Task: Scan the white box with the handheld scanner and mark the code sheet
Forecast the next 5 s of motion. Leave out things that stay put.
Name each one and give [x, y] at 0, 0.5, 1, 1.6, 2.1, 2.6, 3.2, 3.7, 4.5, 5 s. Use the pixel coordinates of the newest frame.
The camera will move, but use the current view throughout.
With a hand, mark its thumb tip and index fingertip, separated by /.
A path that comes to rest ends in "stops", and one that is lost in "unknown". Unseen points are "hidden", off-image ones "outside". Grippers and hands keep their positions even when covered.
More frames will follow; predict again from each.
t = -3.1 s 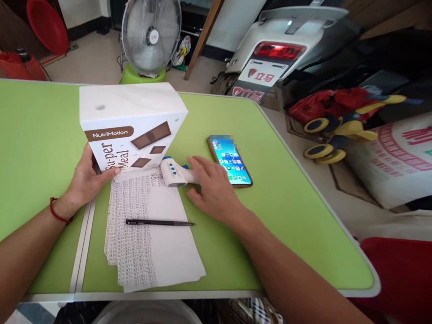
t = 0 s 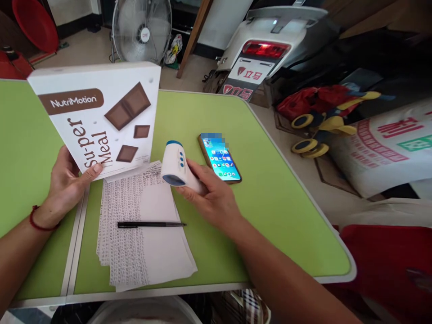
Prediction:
white NutriMotion box: [105, 121] [112, 122] [117, 120] [112, 115] stops
black pen: [151, 224] [151, 224] [153, 218] [205, 194] [195, 203] [199, 205] [194, 207] [193, 209] [195, 208] [196, 207]
left hand: [106, 166]/[89, 144] [111, 166]/[94, 143] [113, 160]/[103, 150] [120, 176]/[101, 140] [118, 173]/[99, 139] unknown
right hand: [178, 185]/[180, 163] [176, 179]/[179, 167] [165, 221]/[169, 217] [168, 192]/[167, 189] [158, 199]/[162, 205] [162, 197]/[165, 203] [158, 202]/[162, 209] stops

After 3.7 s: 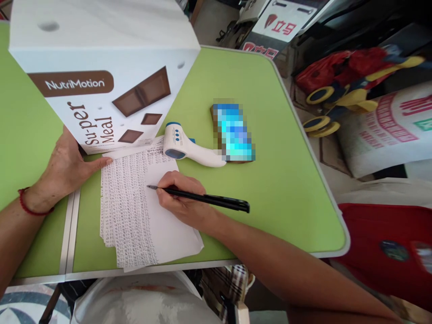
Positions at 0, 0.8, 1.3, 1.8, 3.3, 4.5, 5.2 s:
white NutriMotion box: [104, 81] [104, 81] [104, 81] [104, 81] [104, 81] [94, 86] [128, 109]
white and blue handheld scanner: [189, 149] [189, 149] [189, 149] [189, 149] [189, 149] [182, 144] [228, 179]
black pen: [199, 197] [202, 197] [203, 195] [207, 193] [207, 194] [130, 201] [130, 201]
left hand: [112, 156]/[90, 117] [111, 156]/[96, 132] [111, 156]/[92, 120] [111, 157]/[89, 117] [112, 159]/[93, 129] [98, 142]/[79, 118] [109, 154]/[98, 132]
right hand: [160, 190]/[165, 198] [162, 190]/[166, 199] [163, 189]/[168, 197] [165, 187]/[170, 195] [165, 187]/[170, 195] [185, 166]/[180, 145] [187, 233]/[175, 177]

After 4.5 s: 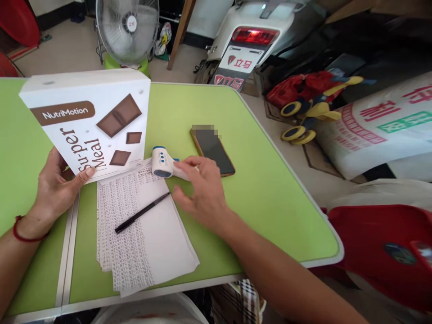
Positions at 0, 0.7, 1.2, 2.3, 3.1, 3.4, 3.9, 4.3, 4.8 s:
white NutriMotion box: [95, 126] [122, 142] [127, 146] [128, 146] [127, 147] [121, 143] [82, 116] [116, 131] [107, 131]
white and blue handheld scanner: [170, 167] [197, 198] [156, 207] [154, 207] [153, 207] [153, 208] [167, 179] [171, 169] [172, 168]
left hand: [98, 169]/[81, 150] [107, 180]/[97, 160] [112, 185]/[108, 167] [111, 186]/[107, 166] [111, 187]/[106, 168] [107, 185]/[98, 164] [88, 167]/[74, 148] [99, 178]/[83, 154] [107, 181]/[89, 156]
right hand: [177, 185]/[170, 166] [176, 249]/[164, 197] [146, 241]/[147, 225] [146, 238]/[145, 223] [147, 244]/[141, 220] [148, 243]/[142, 216] [172, 188]/[169, 174] [173, 175]/[171, 164] [164, 196]/[158, 196]

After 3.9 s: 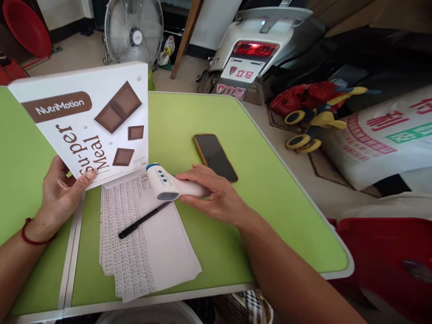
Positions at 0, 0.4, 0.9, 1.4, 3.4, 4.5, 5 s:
white NutriMotion box: [93, 124] [124, 138] [118, 133] stops
white and blue handheld scanner: [172, 185] [175, 175] stops
black pen: [145, 219] [145, 219] [146, 218] [177, 199] [192, 219] stops
left hand: [97, 172]/[84, 154] [107, 183]/[92, 159] [113, 185]/[97, 161] [114, 191]/[95, 162] [109, 182]/[96, 164] stops
right hand: [177, 195]/[174, 181] [178, 181]/[175, 170] [169, 202]/[163, 202] [170, 202]/[170, 205] [154, 214]/[161, 221] [157, 215]/[164, 224] [157, 214]/[164, 221]

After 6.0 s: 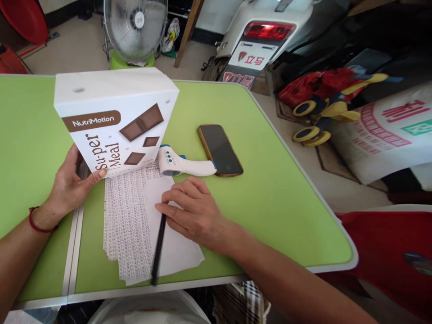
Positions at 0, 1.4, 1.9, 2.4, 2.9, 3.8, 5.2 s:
white NutriMotion box: [116, 122] [135, 140] [137, 139] [139, 138] [139, 139] [102, 119] [119, 122]
white and blue handheld scanner: [182, 166] [173, 199] [163, 197] [162, 198] [162, 198] [175, 169] [181, 167]
black pen: [160, 241] [130, 221] [130, 221] [130, 221] [130, 221] [130, 221] [230, 199]
left hand: [108, 170]/[97, 147] [114, 175]/[109, 158] [117, 178]/[111, 156] [117, 180]/[111, 157] [118, 181]/[112, 161] [103, 169]/[92, 151] [115, 179]/[98, 154]
right hand: [165, 204]/[158, 208] [157, 221]/[151, 213] [156, 221]/[157, 217] [160, 224]/[150, 210] [157, 223]/[150, 213] [175, 186]/[175, 159] [171, 200]/[173, 202]

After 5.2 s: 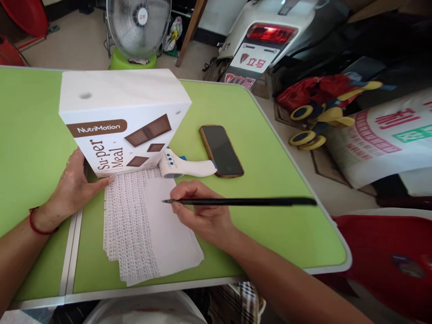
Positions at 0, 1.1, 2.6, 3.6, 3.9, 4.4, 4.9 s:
black pen: [236, 202] [195, 217] [199, 214] [199, 214] [212, 221] [148, 213] [146, 212]
left hand: [117, 178]/[99, 151] [118, 177]/[101, 148] [120, 178]/[99, 144] [117, 176]/[99, 145] [118, 175]/[99, 145] [110, 167]/[97, 147] [108, 169]/[96, 150]
right hand: [174, 200]/[176, 202] [158, 210]/[165, 218] [161, 208]/[169, 215] [162, 206]/[171, 215] [167, 203]/[173, 211] [170, 200]/[164, 206] [181, 174]/[173, 156]

